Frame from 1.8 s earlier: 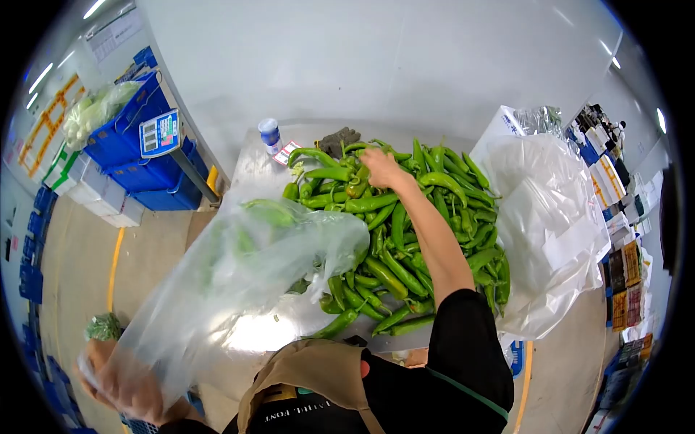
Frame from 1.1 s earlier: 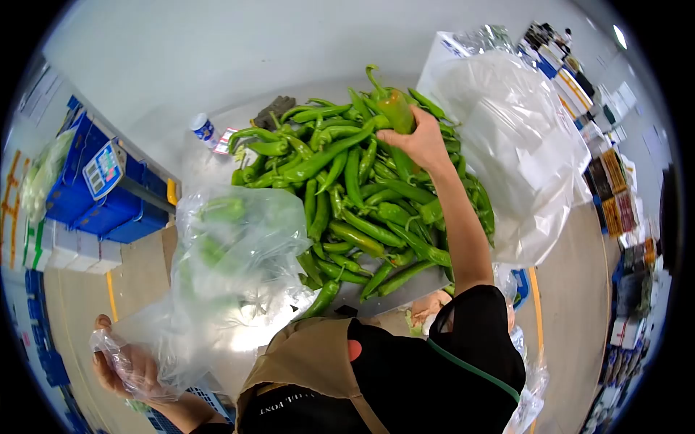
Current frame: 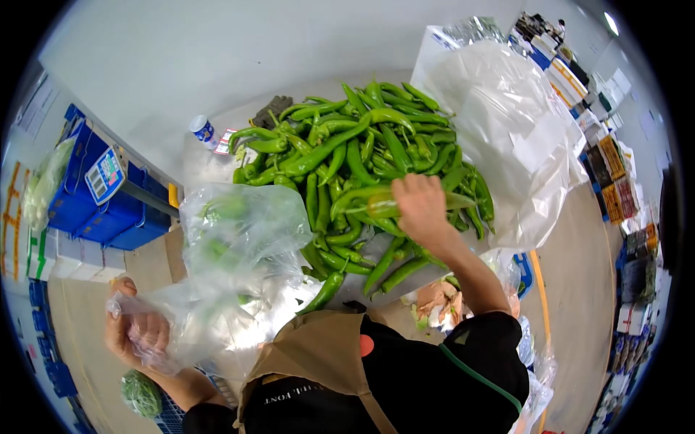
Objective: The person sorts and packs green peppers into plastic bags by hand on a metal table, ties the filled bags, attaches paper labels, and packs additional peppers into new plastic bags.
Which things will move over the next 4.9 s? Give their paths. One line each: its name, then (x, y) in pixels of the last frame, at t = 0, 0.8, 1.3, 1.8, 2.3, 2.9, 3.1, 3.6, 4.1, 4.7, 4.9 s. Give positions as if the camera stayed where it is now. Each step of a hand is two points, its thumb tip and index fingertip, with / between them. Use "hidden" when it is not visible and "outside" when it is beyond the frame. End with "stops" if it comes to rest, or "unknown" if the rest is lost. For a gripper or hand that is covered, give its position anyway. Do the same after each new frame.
clear plastic bag: (228, 277) (258, 241) (255, 246) stops
green pepper with orange tip: (391, 204) (435, 198) (423, 190) (415, 192) (405, 179) (400, 226) (399, 237) (402, 251) (396, 257) (404, 255) (413, 251)
large curved green pepper: (424, 200) (426, 165) (420, 166) (414, 172) (401, 159) (394, 197) (392, 204) (355, 179) (368, 201) (380, 209) (387, 228)
long straight green pepper: hidden (299, 110) (296, 136) (296, 122) (297, 132) (366, 208) (362, 224) (367, 225) (373, 244) (388, 255) (387, 263)
left hand: (112, 309)/(126, 288) (264, 254)/(286, 216) (293, 135)/(288, 149) (290, 115)/(293, 113) (262, 106)/(281, 103) (375, 151)/(380, 151) (403, 168)/(398, 168) (374, 150)/(393, 151) (395, 176)/(406, 177) (409, 187)/(420, 188) (423, 207)/(422, 196)
right hand: (408, 207)/(402, 192) (432, 197)/(414, 180) (418, 183)/(403, 169) (412, 188)/(396, 174) (402, 178)/(377, 159) (393, 217)/(381, 197) (393, 224)/(385, 207) (410, 232)/(390, 210) (415, 226)/(393, 223) (418, 242)/(413, 223) (421, 247)/(412, 224)

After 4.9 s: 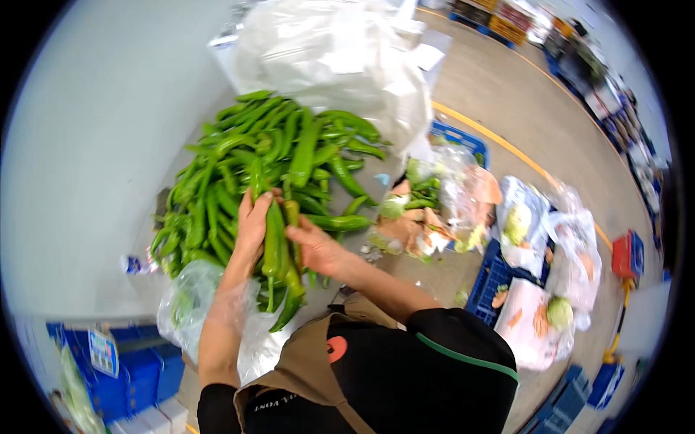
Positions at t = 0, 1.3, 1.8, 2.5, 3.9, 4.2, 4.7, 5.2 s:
green pepper with orange tip: (293, 233) (348, 115) (296, 118) (245, 186) (418, 105) (447, 90) hidden hidden
large curved green pepper: (269, 230) (346, 110) (295, 98) (250, 174) (456, 92) (471, 78) hidden hidden
long straight green pepper: (285, 258) (351, 131) (310, 138) (276, 197) (425, 107) (450, 95) hidden hidden
slender green pepper: hidden (269, 138) (260, 140) (241, 193) (424, 91) (450, 83) hidden hidden
left hand: (269, 194)/(270, 184) (230, 261)/(230, 252) (267, 136)/(258, 146) (272, 213)/(258, 207) (223, 311)/(221, 306) (192, 307)/(191, 305) (154, 378)/(160, 374) (152, 393)/(159, 380)
right hand: (289, 227)/(280, 211) (344, 128)/(354, 91) (288, 110)/(289, 91) (260, 179)/(254, 177) (422, 97)/(433, 81) (458, 69)/(460, 70) (402, 80)/(401, 85) (418, 82)/(418, 85)

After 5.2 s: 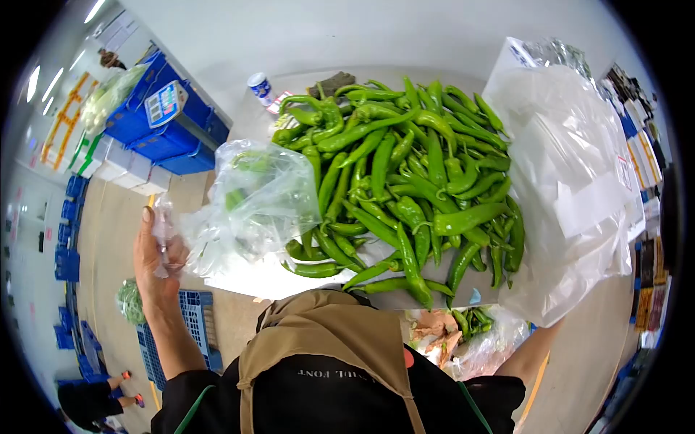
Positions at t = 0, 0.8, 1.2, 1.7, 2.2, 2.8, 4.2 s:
clear plastic bag: (248, 208) (184, 248) (183, 219) (197, 168) (212, 153) (189, 169) (175, 178)
handful of green peppers: hidden hidden hidden hidden (359, 141) (357, 151) (164, 190)
left hand: (142, 224)/(161, 217) (93, 289)/(95, 291) (116, 293)/(129, 280) (98, 205)/(99, 172) (119, 166)/(129, 136) (100, 193)/(100, 169) (75, 183)/(79, 150)
right hand: (574, 276)/(572, 276) (226, 202)/(209, 173) (203, 110)/(216, 116) (227, 39)/(247, 30) (378, 154)/(338, 136) (366, 160)/(332, 139) (246, 214)/(233, 205)

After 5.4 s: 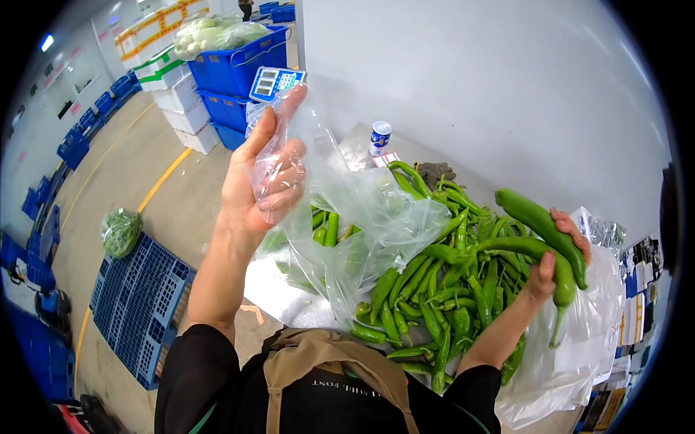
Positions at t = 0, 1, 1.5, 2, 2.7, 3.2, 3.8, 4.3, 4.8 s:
clear plastic bag: (342, 222) (335, 237) (358, 246) (363, 249) (316, 231) (345, 247) (364, 250) (372, 244) (364, 234)
handful of green peppers: (326, 228) (342, 247) (356, 250) (356, 251) hidden hidden hidden hidden hidden
pair of long green peppers: (540, 241) (346, 215) (352, 230) (353, 231) hidden hidden hidden hidden hidden
handful of green peppers: hidden (496, 283) (496, 283) (497, 286) (355, 209) (345, 254) (350, 256) (352, 257) (339, 246)
thick green pepper: (501, 340) (501, 340) (501, 340) (501, 340) (501, 340) (501, 340) (537, 319) (528, 298) (529, 296)
left hand: (261, 114)/(299, 92) (227, 150)/(272, 123) (256, 154)/(303, 134) (263, 159)/(310, 144) (247, 147)/(291, 123) (229, 155)/(278, 141) (265, 153)/(315, 141) (278, 158)/(324, 155) (276, 157)/(315, 139)
right hand: (550, 254)/(580, 234) (344, 290)/(335, 276) (455, 322)/(489, 291) (482, 298)/(509, 278) (376, 202)/(409, 174) (475, 312)/(485, 283) (520, 324)/(531, 321) (516, 297)/(528, 303) (515, 297)/(525, 301)

